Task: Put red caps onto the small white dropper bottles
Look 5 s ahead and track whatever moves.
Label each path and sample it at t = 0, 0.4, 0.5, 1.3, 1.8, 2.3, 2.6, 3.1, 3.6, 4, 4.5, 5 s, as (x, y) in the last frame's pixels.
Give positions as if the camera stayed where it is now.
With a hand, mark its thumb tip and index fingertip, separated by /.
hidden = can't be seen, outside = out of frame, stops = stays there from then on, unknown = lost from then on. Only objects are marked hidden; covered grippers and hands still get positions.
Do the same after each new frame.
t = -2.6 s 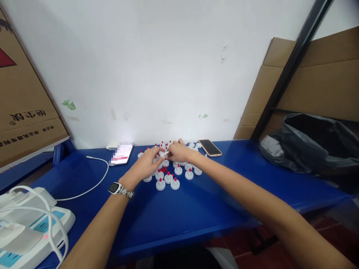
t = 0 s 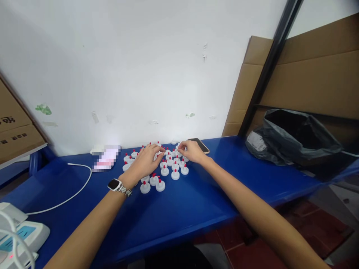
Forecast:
small white dropper bottle: (179, 148) (157, 153) (154, 154) (156, 155) (157, 156) (158, 153) (157, 152) (153, 156) hidden hidden hidden hidden
small white dropper bottle: hidden hidden hidden hidden hidden hidden hidden hidden (182, 152) (180, 150) (157, 155) (157, 155)
left hand: (165, 153)/(166, 153) (161, 156)/(161, 151) (157, 156)/(157, 151) (159, 158)/(159, 154) (160, 158)/(162, 151) (160, 157)/(162, 145) (159, 157)/(156, 142) (158, 156)/(159, 151) (169, 152)/(172, 152) (171, 152)/(172, 150) (160, 157)/(161, 152) (159, 157)/(161, 153)
right hand: (179, 150)/(178, 151) (162, 145)/(162, 148) (162, 153)/(163, 154) (163, 161)/(166, 161) (159, 148)/(164, 152) (158, 147)/(159, 154) (162, 147)/(165, 154) (162, 157)/(164, 157) (184, 150)/(184, 150) (181, 148)/(180, 148) (165, 157)/(165, 157) (164, 153)/(166, 155)

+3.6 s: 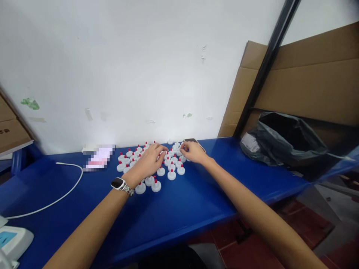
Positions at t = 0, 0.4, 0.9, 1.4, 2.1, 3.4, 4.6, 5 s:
small white dropper bottle: (179, 152) (177, 150) (154, 154) (153, 154) (157, 153) (158, 159) hidden hidden
left hand: (166, 152)/(169, 151) (168, 152)/(169, 150) (156, 156)/(157, 152) (155, 156)/(157, 153) (159, 156)/(161, 152) (155, 156)/(156, 157) (154, 162)/(155, 162) (147, 160)/(148, 163)
right hand: (181, 150)/(181, 150) (178, 148)/(177, 148) (161, 156)/(162, 156) (160, 153)/(162, 155) (160, 146)/(165, 152) (163, 153)/(162, 155) (160, 159)/(161, 162) (158, 188)/(158, 182)

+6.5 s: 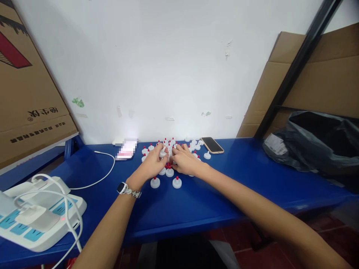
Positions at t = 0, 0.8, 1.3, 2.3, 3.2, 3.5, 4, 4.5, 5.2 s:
small white dropper bottle: (163, 153) (172, 155) (173, 158) (178, 159) hidden hidden hidden hidden hidden
small white dropper bottle: (207, 155) (207, 155) (207, 155) (207, 155) (207, 153) (189, 151) (158, 152) (161, 156) (170, 157)
left hand: (169, 156)/(168, 154) (179, 158)/(177, 157) (179, 161)/(177, 154) (182, 166)/(182, 148) (192, 157)/(190, 159) (193, 157)/(192, 148) (163, 155)/(162, 150) (164, 158)/(164, 153) (172, 161)/(174, 155)
right hand: (172, 164)/(175, 164) (181, 150)/(180, 147) (179, 150)/(178, 152) (182, 153)/(186, 161) (208, 150)/(208, 151) (195, 148)/(196, 149) (170, 168)/(167, 170) (168, 167)/(171, 167) (174, 150)/(176, 153)

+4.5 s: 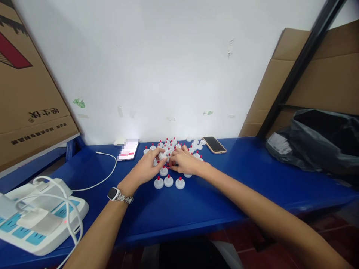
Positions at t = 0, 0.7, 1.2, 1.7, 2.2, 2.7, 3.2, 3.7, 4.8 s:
small white dropper bottle: (163, 156) (173, 157) (175, 159) (174, 167) hidden hidden hidden hidden hidden
small white dropper bottle: hidden hidden hidden hidden (196, 144) (193, 143) (169, 152) (164, 155) (171, 157)
left hand: (166, 159)/(166, 153) (174, 162)/(176, 155) (177, 163)/(179, 157) (177, 169)/(176, 169) (182, 162)/(180, 163) (198, 144)/(195, 139) (174, 152)/(173, 151) (169, 155)/(168, 156) (173, 156)/(175, 157)
right hand: (171, 167)/(174, 168) (177, 150)/(179, 153) (177, 151)/(179, 159) (175, 163)/(178, 165) (197, 143)/(195, 143) (196, 141)/(195, 141) (181, 153)/(179, 155) (171, 163)/(173, 163) (177, 157)/(172, 155)

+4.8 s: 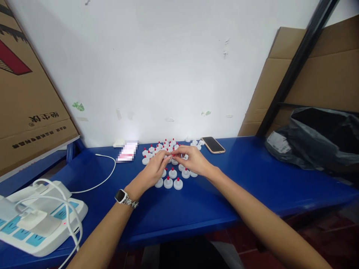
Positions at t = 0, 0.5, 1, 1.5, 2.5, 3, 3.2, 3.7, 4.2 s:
small white dropper bottle: (168, 158) (171, 156) (174, 151) (175, 147) hidden hidden hidden hidden hidden
left hand: (170, 157)/(173, 158) (174, 157)/(174, 152) (177, 154)/(176, 139) (178, 145)/(179, 145) (172, 148)/(177, 146) (174, 149)/(174, 147) (173, 151)/(175, 150) (176, 149)/(177, 148) (185, 144)/(185, 142)
right hand: (175, 158)/(170, 156) (174, 148)/(175, 157) (177, 143)/(179, 153) (183, 144)/(182, 146) (181, 148)/(179, 150) (182, 148)/(181, 152) (182, 149)/(181, 153) (182, 149)/(180, 148) (201, 144)/(200, 142)

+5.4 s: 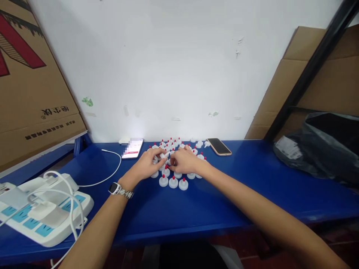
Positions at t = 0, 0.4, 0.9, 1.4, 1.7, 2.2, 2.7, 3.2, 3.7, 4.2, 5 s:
small white dropper bottle: (164, 155) (168, 156) (174, 155) (175, 154) (174, 154) (171, 160) hidden hidden hidden hidden hidden
small white dropper bottle: hidden hidden hidden hidden hidden hidden hidden (200, 144) (197, 143) (174, 154) (175, 156)
left hand: (167, 158)/(168, 155) (171, 158)/(172, 155) (176, 158)/(177, 153) (177, 158)/(179, 153) (177, 158)/(178, 153) (166, 161)/(172, 160) (168, 160)/(171, 161) (190, 148)/(190, 150) (199, 144)/(198, 139) (179, 155)/(178, 152) (180, 158)/(178, 154)
right hand: (172, 167)/(174, 167) (177, 152)/(177, 153) (178, 148)/(181, 150) (178, 147)/(182, 157) (178, 150)/(182, 157) (175, 159)/(179, 165) (174, 159)/(176, 162) (202, 145)/(201, 145) (199, 140)/(198, 141) (182, 157)/(184, 157) (185, 157)/(186, 158)

